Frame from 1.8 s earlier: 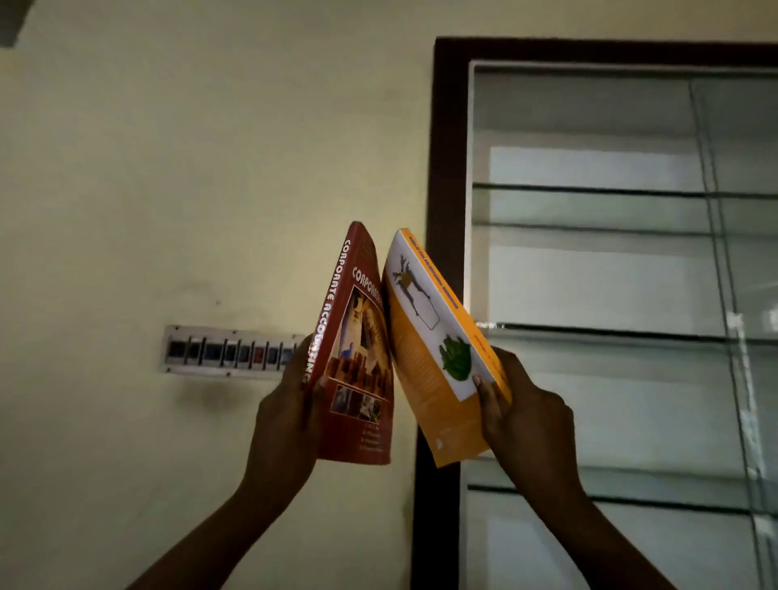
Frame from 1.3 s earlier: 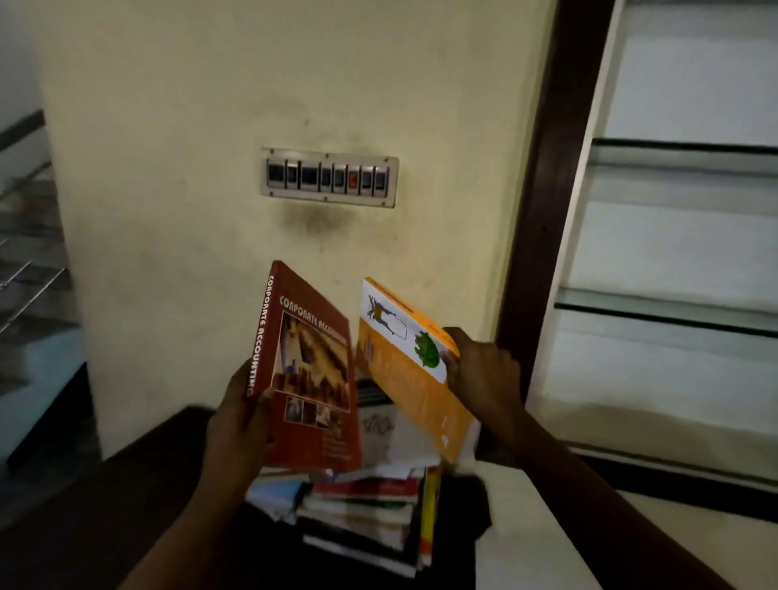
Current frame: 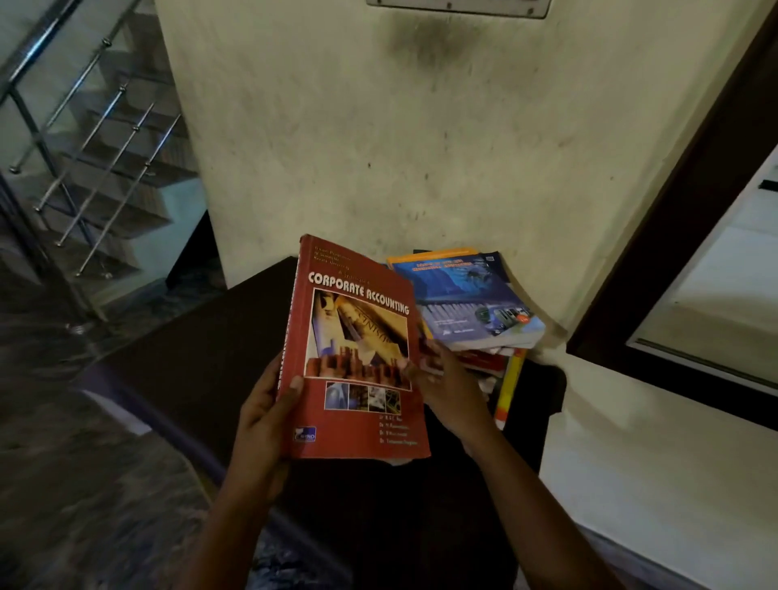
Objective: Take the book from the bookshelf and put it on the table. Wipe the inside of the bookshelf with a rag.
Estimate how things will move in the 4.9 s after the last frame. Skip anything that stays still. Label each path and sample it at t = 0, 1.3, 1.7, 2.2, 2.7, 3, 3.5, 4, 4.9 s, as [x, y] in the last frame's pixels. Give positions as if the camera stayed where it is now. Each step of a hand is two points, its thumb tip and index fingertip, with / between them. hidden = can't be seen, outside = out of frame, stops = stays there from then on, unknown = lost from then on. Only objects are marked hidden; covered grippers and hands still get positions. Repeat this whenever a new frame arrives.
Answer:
red Corporate Accounting book: [355, 353] [466, 292] [460, 278] [462, 281] hidden hidden hidden hidden hidden
left hand: [303, 379]/[301, 349] [359, 445]/[350, 448] [360, 452]/[351, 436] [402, 484]/[406, 462] outside outside outside unknown
right hand: [396, 358]/[409, 336] [460, 353]/[475, 320] [419, 334]/[423, 301] [475, 457]/[473, 433] outside unknown

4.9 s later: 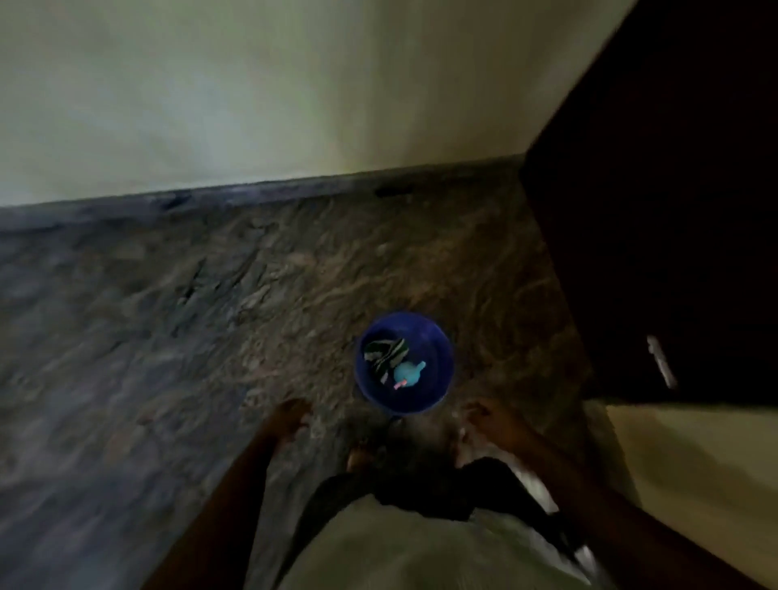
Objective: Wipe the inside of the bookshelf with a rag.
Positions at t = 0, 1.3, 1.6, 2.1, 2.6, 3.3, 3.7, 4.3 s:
green and white striped rag: [384, 356] [381, 362] [376, 364] [377, 411] [386, 454] [403, 449] [386, 445] [390, 449]
left hand: [307, 398]/[312, 400] [392, 425]/[393, 418] [384, 420]/[385, 414] [374, 420]/[373, 418] [387, 451]/[376, 450] [384, 461]/[364, 472] [378, 453]/[371, 450] [383, 454]/[380, 454]
right hand: [469, 411]/[464, 410] [391, 358]/[379, 345] [378, 354]/[372, 350] [379, 394]/[372, 396] [401, 442]/[383, 433] [383, 440]/[379, 439] [375, 408]/[372, 407] [413, 378]/[404, 373]

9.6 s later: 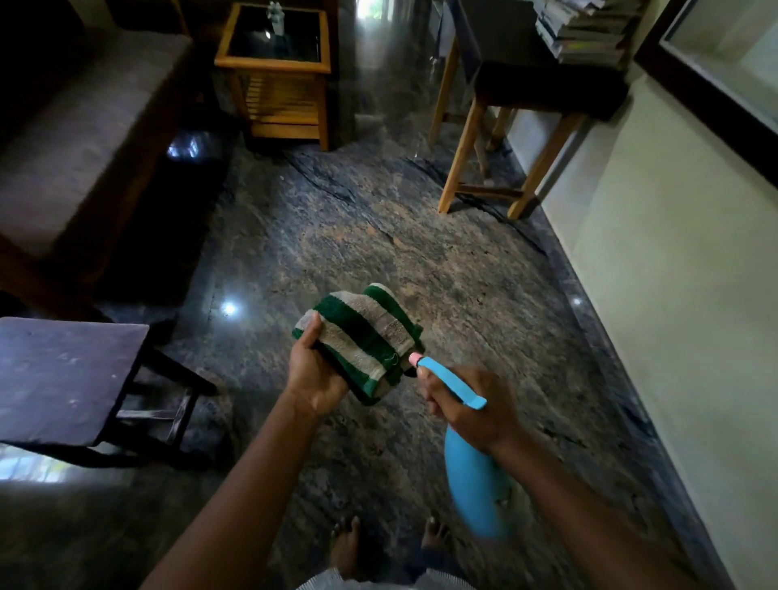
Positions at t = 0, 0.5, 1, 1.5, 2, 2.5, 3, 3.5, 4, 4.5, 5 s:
green and white striped rag: [361, 341] [326, 471] [332, 524] [330, 514] [303, 448] [301, 509] [246, 495] [49, 381] [18, 378] [57, 397] [70, 403]
blue spray bottle with pink nozzle: [477, 455] [401, 476] [390, 532] [381, 532] [385, 555] [385, 555] [385, 555] hidden hidden hidden hidden
small dark wooden stool: [66, 384] [66, 384] [66, 384] [66, 384] [66, 384] [66, 384] [66, 384] [66, 384] [66, 384] [79, 396] [111, 397]
left hand: [323, 319]/[355, 315] [304, 460]/[317, 459] [315, 512]/[331, 511] [313, 506]/[328, 500] [279, 454]/[303, 434] [236, 504]/[274, 491] [202, 522]/[186, 451] outside/[10, 386] outside [27, 401]/[33, 426] [44, 405]/[49, 412]
right hand: [425, 374]/[428, 395] [378, 479]/[395, 467] [390, 543]/[394, 533] [376, 542]/[381, 532] [341, 450]/[333, 449] [335, 475]/[322, 454] [286, 511]/[259, 433] [87, 368]/[86, 353] [49, 374]/[65, 363] [77, 339]/[97, 323] [117, 335]/[137, 344]

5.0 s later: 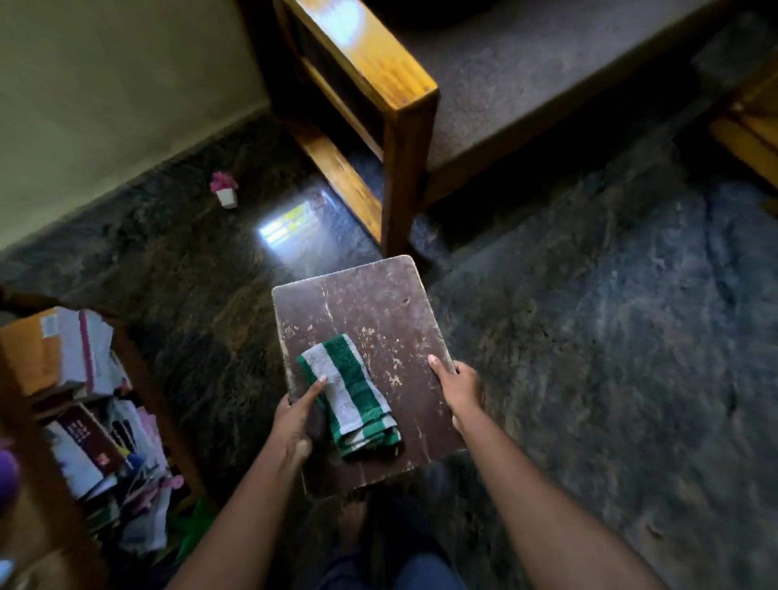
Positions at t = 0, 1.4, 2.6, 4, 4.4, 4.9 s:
green and white striped rag: [349, 395] outside outside outside outside hidden
small dark wooden stool: [368, 371] outside outside outside outside hidden
left hand: [333, 383]/[329, 380] outside outside outside outside unknown
right hand: [431, 359]/[436, 378] outside outside outside unknown

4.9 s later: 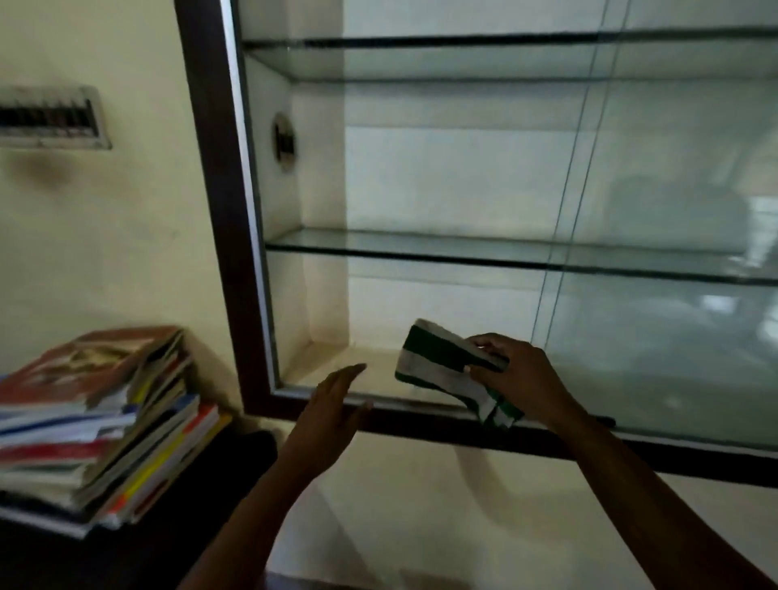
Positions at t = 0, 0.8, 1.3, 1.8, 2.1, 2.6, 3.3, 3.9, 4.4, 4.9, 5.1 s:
green and white striped rag: [455, 370] [443, 248] [443, 248] hidden hidden hidden hidden hidden hidden hidden hidden
sliding glass bookshelf door: [675, 225] [675, 225] [675, 225] outside outside outside outside outside outside outside outside
left hand: [378, 404]/[365, 363] [494, 302]/[492, 271] outside outside outside outside outside outside outside outside outside
right hand: [464, 370]/[461, 345] [527, 267]/[528, 245] outside outside outside outside outside outside outside outside outside

